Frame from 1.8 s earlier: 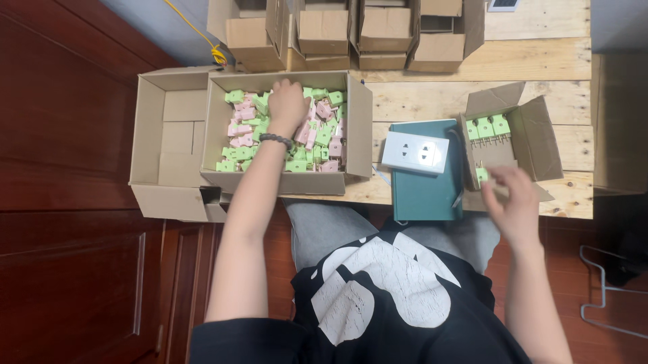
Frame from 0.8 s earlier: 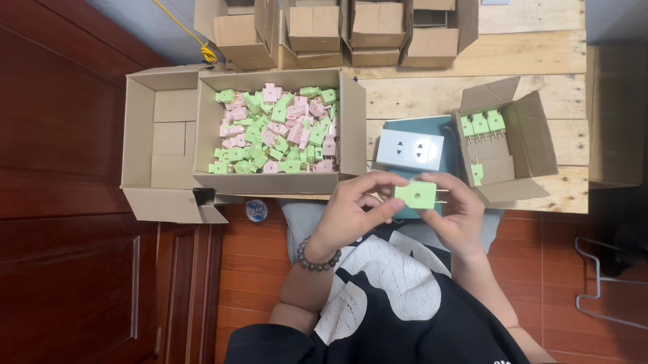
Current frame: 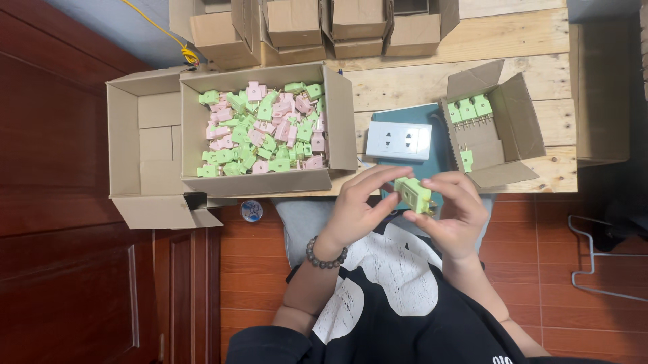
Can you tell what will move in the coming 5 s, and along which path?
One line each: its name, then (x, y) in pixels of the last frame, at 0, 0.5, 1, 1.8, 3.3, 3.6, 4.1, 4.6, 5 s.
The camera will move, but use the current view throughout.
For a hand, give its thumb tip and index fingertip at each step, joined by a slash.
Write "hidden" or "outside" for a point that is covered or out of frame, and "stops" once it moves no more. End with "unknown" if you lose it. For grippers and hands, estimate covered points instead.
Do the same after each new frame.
green two-pin plug: (413, 194) (399, 194) (395, 201) (413, 204) (416, 193) (411, 202) (416, 195) (411, 189) (412, 189)
left hand: (400, 194)/(409, 169) (386, 208)/(384, 182) (387, 213)/(384, 179) (416, 217)/(409, 189) (410, 203)/(412, 187) (416, 208)/(419, 189) (411, 209)/(406, 177) (401, 194)/(406, 188) (408, 203)/(409, 190)
right hand: (404, 212)/(425, 180) (406, 214)/(408, 182) (399, 225)/(409, 185) (427, 221)/(432, 182) (430, 195)/(429, 178) (416, 192)/(401, 176) (436, 197)/(435, 179) (427, 203)/(430, 191) (424, 193)/(431, 179)

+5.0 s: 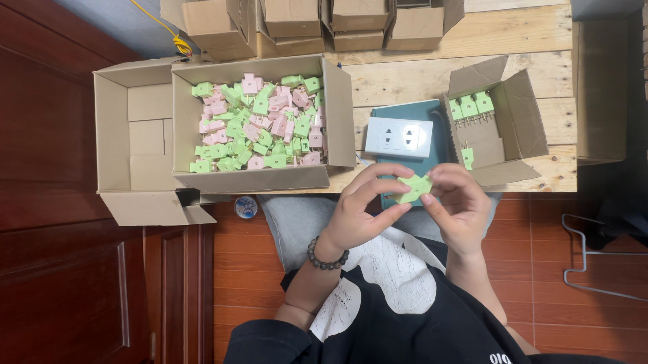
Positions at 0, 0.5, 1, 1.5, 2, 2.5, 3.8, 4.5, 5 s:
green two-pin plug: (413, 188) (419, 190) (421, 194) (374, 136) hidden hidden hidden hidden hidden
left hand: (410, 203)/(412, 190) (412, 201)/(414, 173) (411, 200)/(419, 191) (380, 149)/(377, 123) (387, 131)/(387, 133) (383, 135)/(386, 133) (411, 128)/(409, 130) (400, 132)/(408, 131) (417, 134)/(415, 137)
right hand: (425, 193)/(433, 178) (429, 199)/(442, 184) (428, 195)/(439, 189) (391, 171)/(392, 154) (378, 172)/(381, 151) (379, 175)/(383, 153) (380, 176)/(387, 160) (381, 175)/(385, 151) (379, 178)/(388, 159)

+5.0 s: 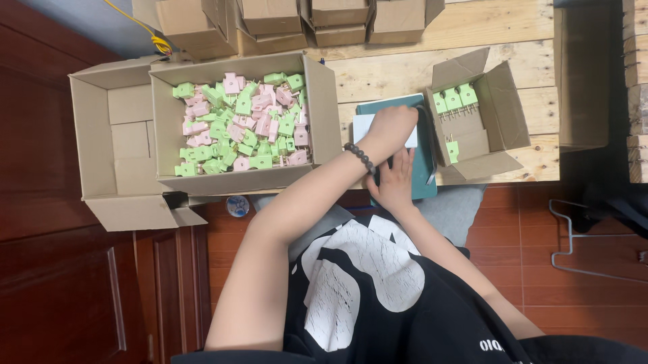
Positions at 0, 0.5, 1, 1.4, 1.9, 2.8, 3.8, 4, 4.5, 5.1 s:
green two-pin plug: hidden (383, 109) (380, 119) (377, 127) (373, 138) (465, 142) (457, 153) stops
green two-pin plug: (287, 124) (287, 124) (287, 124) (287, 124) (287, 124) (287, 124) (287, 124) (287, 122) (287, 114) (383, 203)
left hand: (405, 126)/(404, 129) (381, 118)/(390, 104) (378, 128)/(380, 131) (375, 132)/(376, 124) (380, 148)/(379, 127) (355, 181)/(355, 169) (273, 116)/(280, 104) (280, 130)/(293, 117) (289, 124)/(291, 112) (371, 218)/(368, 193)
right hand: (369, 172)/(377, 153) (370, 169)/(374, 144) (369, 168)/(374, 145) (369, 170)/(373, 147) (371, 174)/(382, 142) (471, 141)/(469, 130) (449, 145)/(450, 133) (432, 168)/(429, 159) (419, 185)/(416, 177) (394, 215)/(400, 184)

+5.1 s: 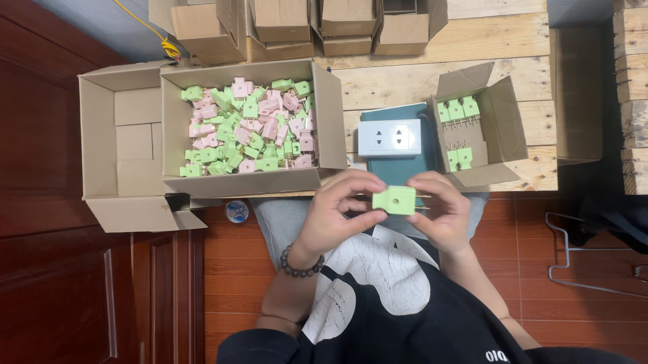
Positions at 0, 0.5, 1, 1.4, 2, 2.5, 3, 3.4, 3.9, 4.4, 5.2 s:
green two-pin plug: (395, 200) (403, 204) (405, 204) (405, 208) (406, 218) (394, 211) (401, 213) (399, 204) (403, 210) (408, 203) (409, 197)
left hand: (384, 212)/(382, 188) (388, 208)/(391, 189) (394, 209)/(395, 188) (392, 209)/(399, 190) (410, 229)/(410, 200) (397, 217)/(397, 193) (398, 226)/(392, 193) (391, 215)/(394, 187) (398, 219)/(404, 200) (404, 218)/(405, 191) (395, 205)/(402, 187)
right hand: (405, 213)/(410, 183) (411, 217)/(420, 190) (416, 220)/(419, 190) (409, 225)/(418, 197) (409, 227)/(407, 189) (410, 219)/(414, 180) (413, 226)/(415, 206) (411, 216)/(418, 195) (408, 208)/(410, 187) (418, 208)/(417, 185) (421, 203)/(420, 189)

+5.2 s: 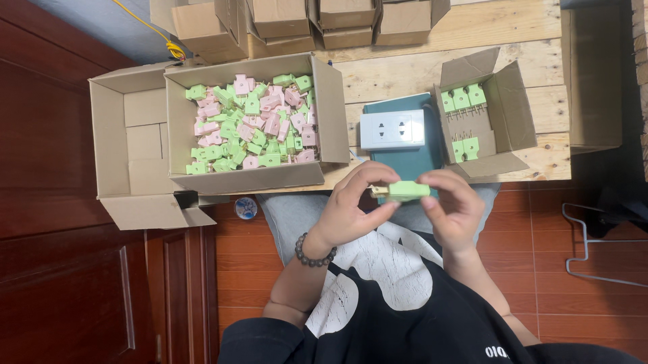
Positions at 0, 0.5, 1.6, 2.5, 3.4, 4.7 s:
green two-pin plug: (408, 190) (369, 126) hidden hidden (407, 109) hidden
left hand: (394, 198)/(400, 180) (375, 133)/(374, 113) (382, 136)/(377, 118) (401, 129)/(406, 119) (411, 124)/(409, 108) (387, 134)/(388, 124)
right hand: (422, 196)/(421, 181) (382, 157)/(380, 145) (378, 164)/(382, 141) stops

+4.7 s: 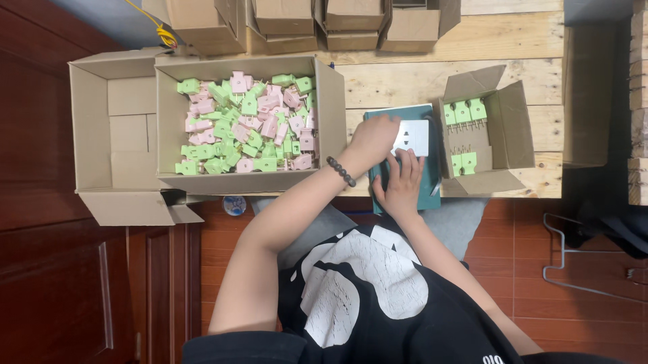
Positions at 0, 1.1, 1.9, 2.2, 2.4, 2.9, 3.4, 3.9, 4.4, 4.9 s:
green two-pin plug: hidden hidden (413, 122) (390, 145) (405, 172) (487, 139) (488, 152) (485, 156) (483, 157) (481, 159)
left hand: (388, 142)/(390, 131) (425, 139)/(426, 135) (422, 137)/(412, 115) (404, 156)/(396, 131) (408, 182)/(408, 164) (414, 204)/(414, 186) (407, 197)/(409, 198) (405, 194)/(408, 195) (344, 203)/(351, 202) (255, 98)/(244, 91)
right hand: (379, 175)/(386, 153) (374, 178)/(392, 156) (380, 182)/(390, 156) (399, 183)/(403, 154) (416, 177)/(420, 166) (478, 149)/(489, 130) (493, 153)/(485, 142) (486, 153)/(484, 141) (460, 154)/(466, 136) (428, 252)/(429, 234)

